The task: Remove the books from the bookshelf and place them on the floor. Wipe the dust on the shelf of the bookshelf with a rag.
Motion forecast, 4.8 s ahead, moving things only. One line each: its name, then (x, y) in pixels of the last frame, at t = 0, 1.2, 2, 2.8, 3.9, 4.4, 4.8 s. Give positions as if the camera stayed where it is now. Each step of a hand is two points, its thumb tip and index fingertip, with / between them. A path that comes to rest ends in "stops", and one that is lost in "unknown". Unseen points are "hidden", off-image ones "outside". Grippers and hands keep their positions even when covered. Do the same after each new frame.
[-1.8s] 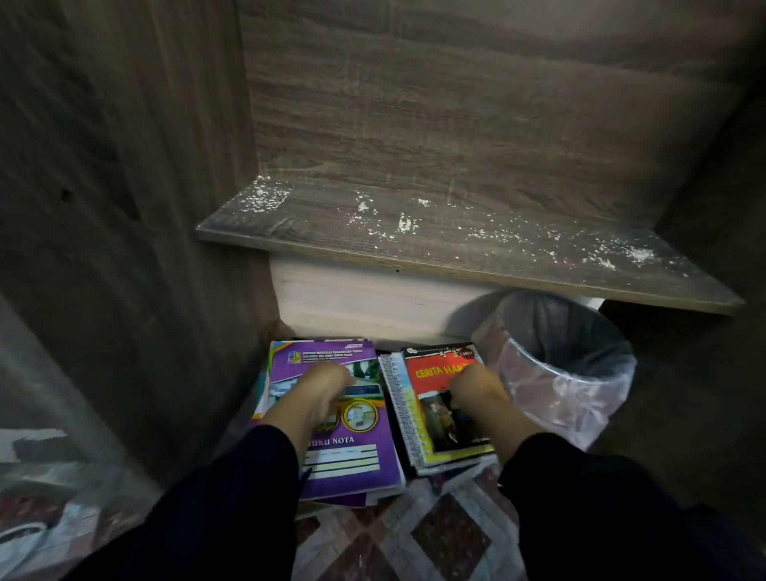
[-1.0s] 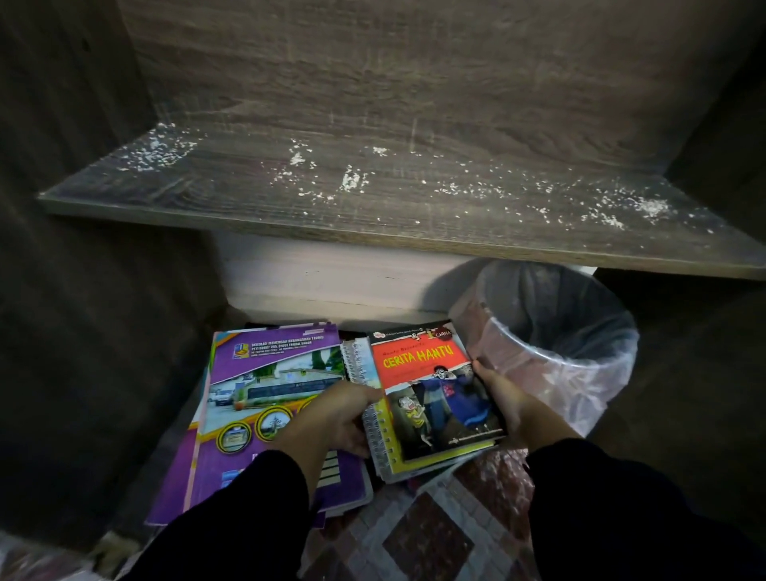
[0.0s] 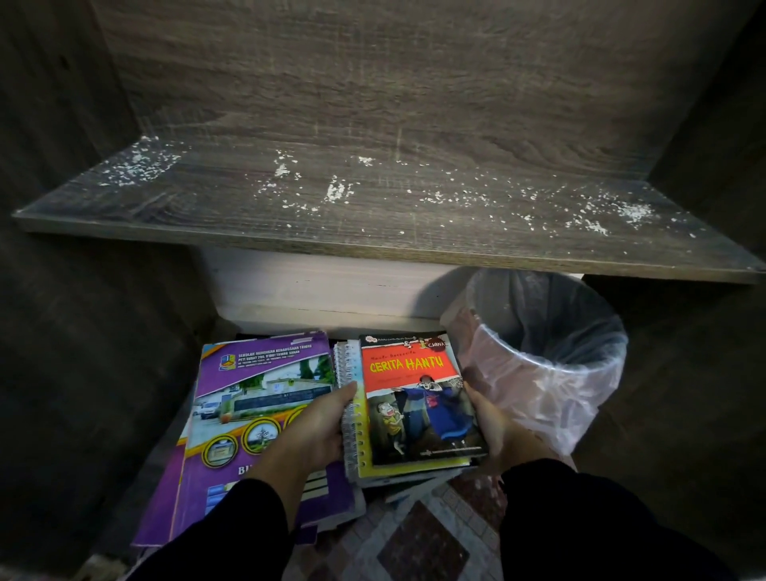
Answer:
stack of books with red Cerita Hantu cover: (414, 401) (402, 359) stops
purple and white checkered rag: hidden outside outside hidden (293, 182) (166, 51) (171, 77)
left hand: (357, 386)/(376, 403) (336, 283)/(331, 263) unknown
right hand: (456, 381)/(434, 402) (422, 260)/(426, 294) unknown

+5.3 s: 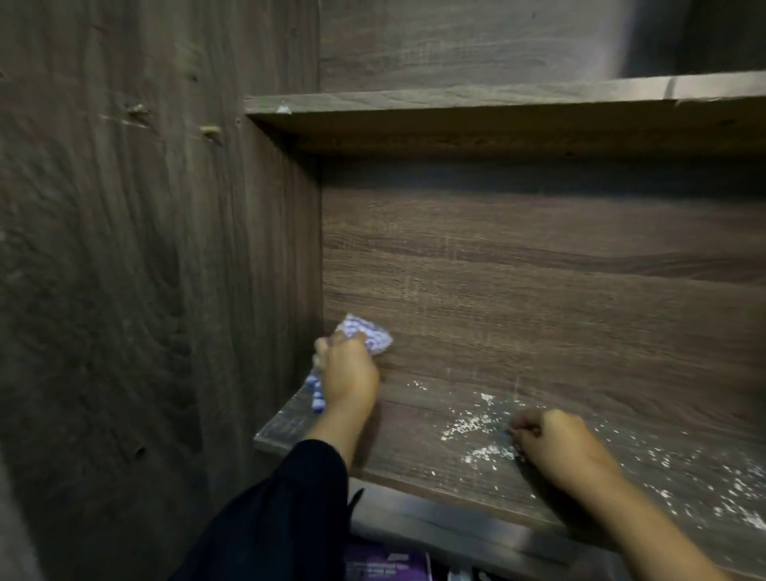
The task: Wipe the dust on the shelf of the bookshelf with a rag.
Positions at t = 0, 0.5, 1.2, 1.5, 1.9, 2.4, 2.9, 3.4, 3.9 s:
purple and white checkered rag: (351, 347) (387, 372) (333, 371) (418, 386) (381, 344) (394, 401) (440, 331) (393, 424) (491, 329)
left hand: (352, 352)/(353, 342) (397, 388)/(392, 374) (348, 369)/(335, 353) (431, 401)/(424, 383) (388, 354)/(385, 345) (413, 409)/(402, 382) (428, 349)/(438, 323) (439, 446)/(416, 412) (494, 351)/(476, 334)
right hand: (516, 434)/(502, 432) (520, 435)/(505, 433) (524, 431)/(513, 428) (548, 440)/(538, 441) (570, 437)/(560, 434) (608, 451)/(598, 454) (642, 458)/(629, 456) (696, 473)/(675, 464) (708, 470)/(679, 463)

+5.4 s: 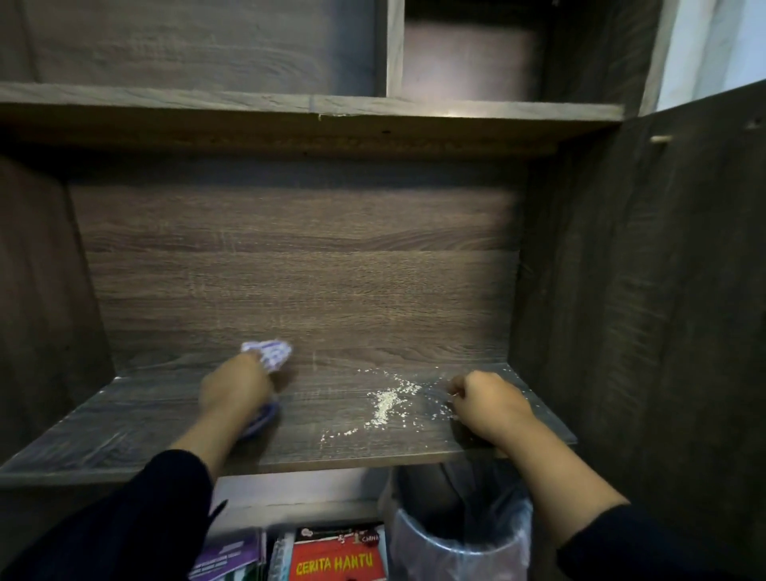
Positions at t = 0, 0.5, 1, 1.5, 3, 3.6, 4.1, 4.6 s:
purple and white checkered rag: (263, 365) (345, 397) (317, 362) (317, 381) (494, 372) (484, 376) (504, 406) (390, 387)
waste bin with plastic liner: (458, 525) (458, 525) (458, 525) (458, 525) hidden (450, 524) (460, 529) (473, 537)
left hand: (268, 381)/(274, 359) (371, 419)/(341, 373) (336, 351)/(329, 348) (348, 395)/(334, 371) (497, 369)/(508, 363) (490, 375)/(499, 364) (507, 389)/(531, 402) (428, 390)/(418, 378)
right hand: (456, 397)/(444, 393) (481, 403)/(472, 401) (496, 397)/(482, 398) (513, 426)/(510, 437) unknown

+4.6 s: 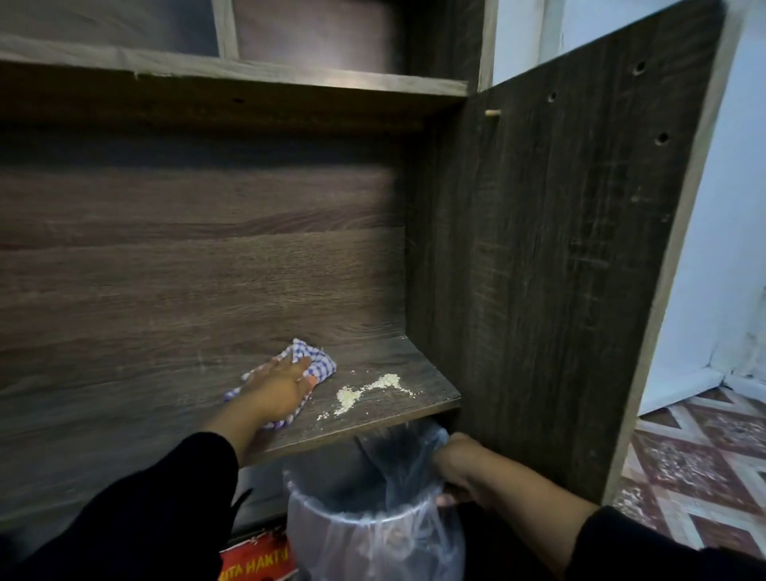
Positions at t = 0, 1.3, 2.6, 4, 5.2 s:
purple and white checkered rag: (287, 376) (402, 413) (372, 363) (356, 349) (366, 359)
waste bin with plastic liner: (371, 506) (381, 521) (389, 500) (394, 472) (371, 529)
left hand: (325, 373)/(318, 363) (393, 407)/(412, 396) (397, 373)/(392, 347) (389, 347)/(391, 335) (361, 352)/(382, 340)
right hand: (423, 474)/(417, 464) (435, 471)/(438, 465) (431, 460)/(430, 454) (433, 448)/(434, 448) (435, 472)/(437, 469)

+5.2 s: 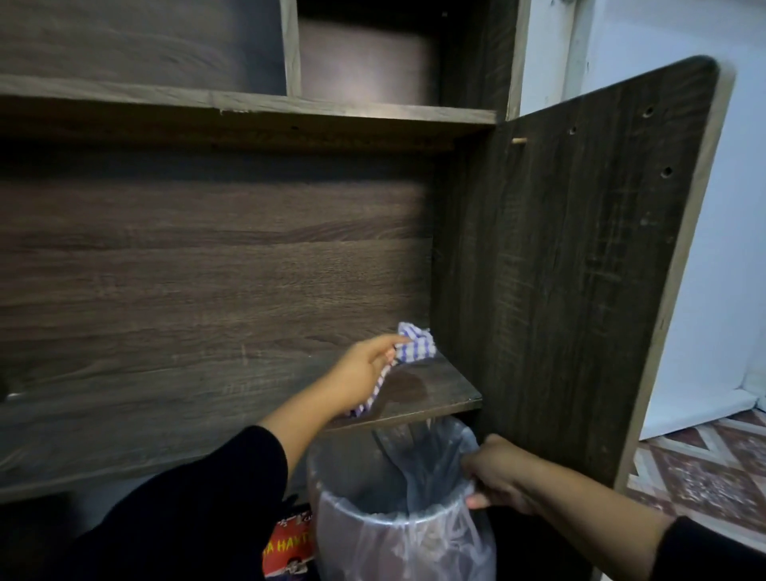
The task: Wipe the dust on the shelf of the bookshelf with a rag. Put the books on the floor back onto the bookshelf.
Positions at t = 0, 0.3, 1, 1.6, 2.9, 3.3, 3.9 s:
purple and white checkered rag: (397, 356) (356, 392) (401, 390) (403, 378) (419, 368) (428, 367) (422, 355)
waste bin with plastic liner: (400, 506) (406, 504) (402, 506) (392, 513) hidden (402, 517) (400, 553)
left hand: (392, 351)/(410, 341) (380, 399)/(396, 381) (388, 364)/(404, 353) (380, 400)/(388, 385) (407, 379)/(411, 364) (403, 385)/(398, 353) (274, 449)/(282, 449)

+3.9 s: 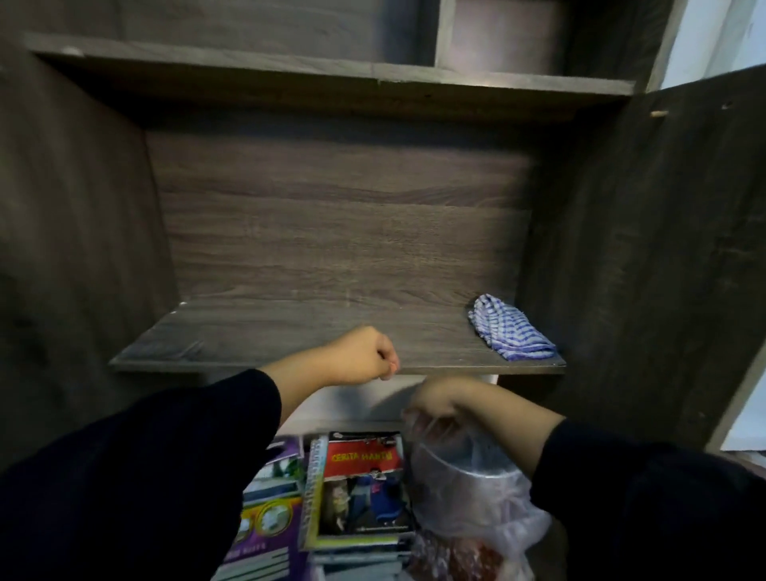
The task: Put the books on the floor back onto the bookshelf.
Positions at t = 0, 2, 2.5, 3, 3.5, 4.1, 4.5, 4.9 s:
waste bin with plastic liner: (473, 479) (461, 432) stops
purple Buku Nota notebook: (266, 513) hidden hidden (238, 478) (229, 450) (233, 459) (263, 474) (315, 476)
pink and green exercise book: hidden hidden hidden (223, 570) (223, 570) (223, 570) (223, 570) (228, 526)

